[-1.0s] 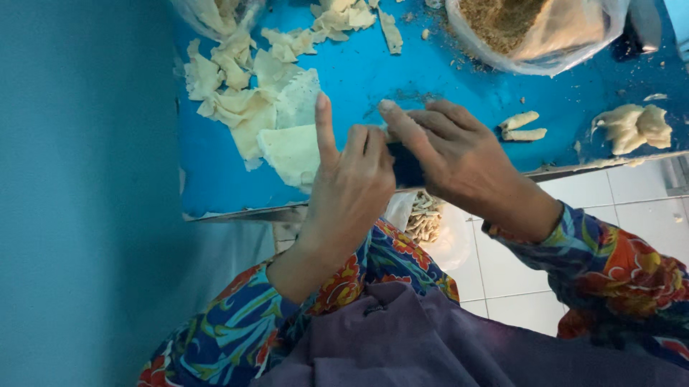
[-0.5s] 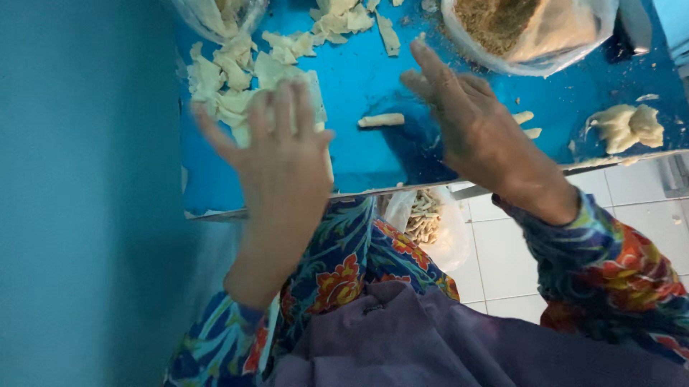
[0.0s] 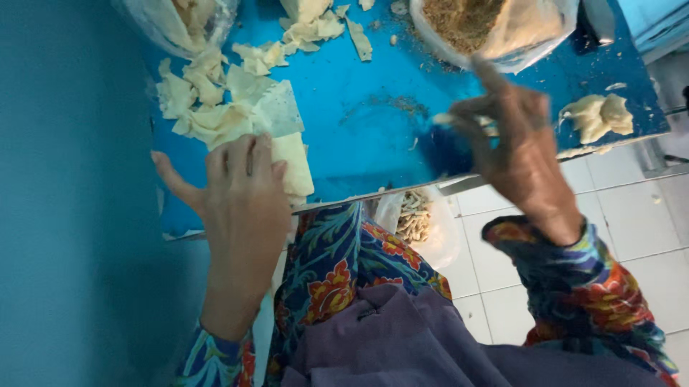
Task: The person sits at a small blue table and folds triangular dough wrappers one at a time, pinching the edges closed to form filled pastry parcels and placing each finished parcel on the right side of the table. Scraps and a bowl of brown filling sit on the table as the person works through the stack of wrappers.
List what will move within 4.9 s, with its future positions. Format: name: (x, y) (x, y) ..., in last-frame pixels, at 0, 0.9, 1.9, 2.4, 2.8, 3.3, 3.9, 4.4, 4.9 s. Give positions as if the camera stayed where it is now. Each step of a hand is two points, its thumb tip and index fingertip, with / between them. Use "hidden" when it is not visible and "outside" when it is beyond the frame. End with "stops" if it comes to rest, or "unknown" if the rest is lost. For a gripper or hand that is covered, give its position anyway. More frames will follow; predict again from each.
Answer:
small rolled pastry parcel: (450, 118) (467, 110) stops
thin notched dough wrapper: (293, 164) (285, 163) (386, 150) (382, 154) (384, 153) (386, 157) (389, 151) stops
left hand: (281, 161)/(264, 141) (254, 139)/(255, 113) (374, 191)/(373, 168) (369, 200)/(370, 174) (368, 200)/(371, 171) (375, 196)/(380, 169) (377, 193)/(383, 169) (377, 190)/(379, 165) (374, 195)/(373, 170)
right hand: (456, 125)/(476, 69) (299, 156)/(319, 75) (528, 142)/(519, 101) (616, 172)/(580, 137) (600, 157)/(565, 144) (413, 144)/(371, 126) (418, 168)/(381, 147) (417, 134)/(390, 119) (476, 7)/outside

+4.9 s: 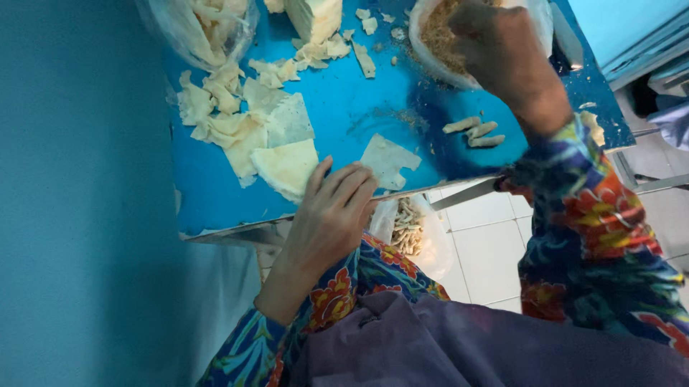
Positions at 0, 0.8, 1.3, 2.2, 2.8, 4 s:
left hand: (374, 204)/(374, 180) (360, 177)/(351, 171) (359, 172)/(349, 170) (370, 188)/(377, 169) (371, 177)/(378, 160) (370, 154)/(364, 153)
right hand: (464, 38)/(457, 24) (406, 132)/(409, 111) (400, 171)/(383, 147) (423, 160)/(400, 121) (396, 188)/(387, 129) (384, 156)/(369, 107)

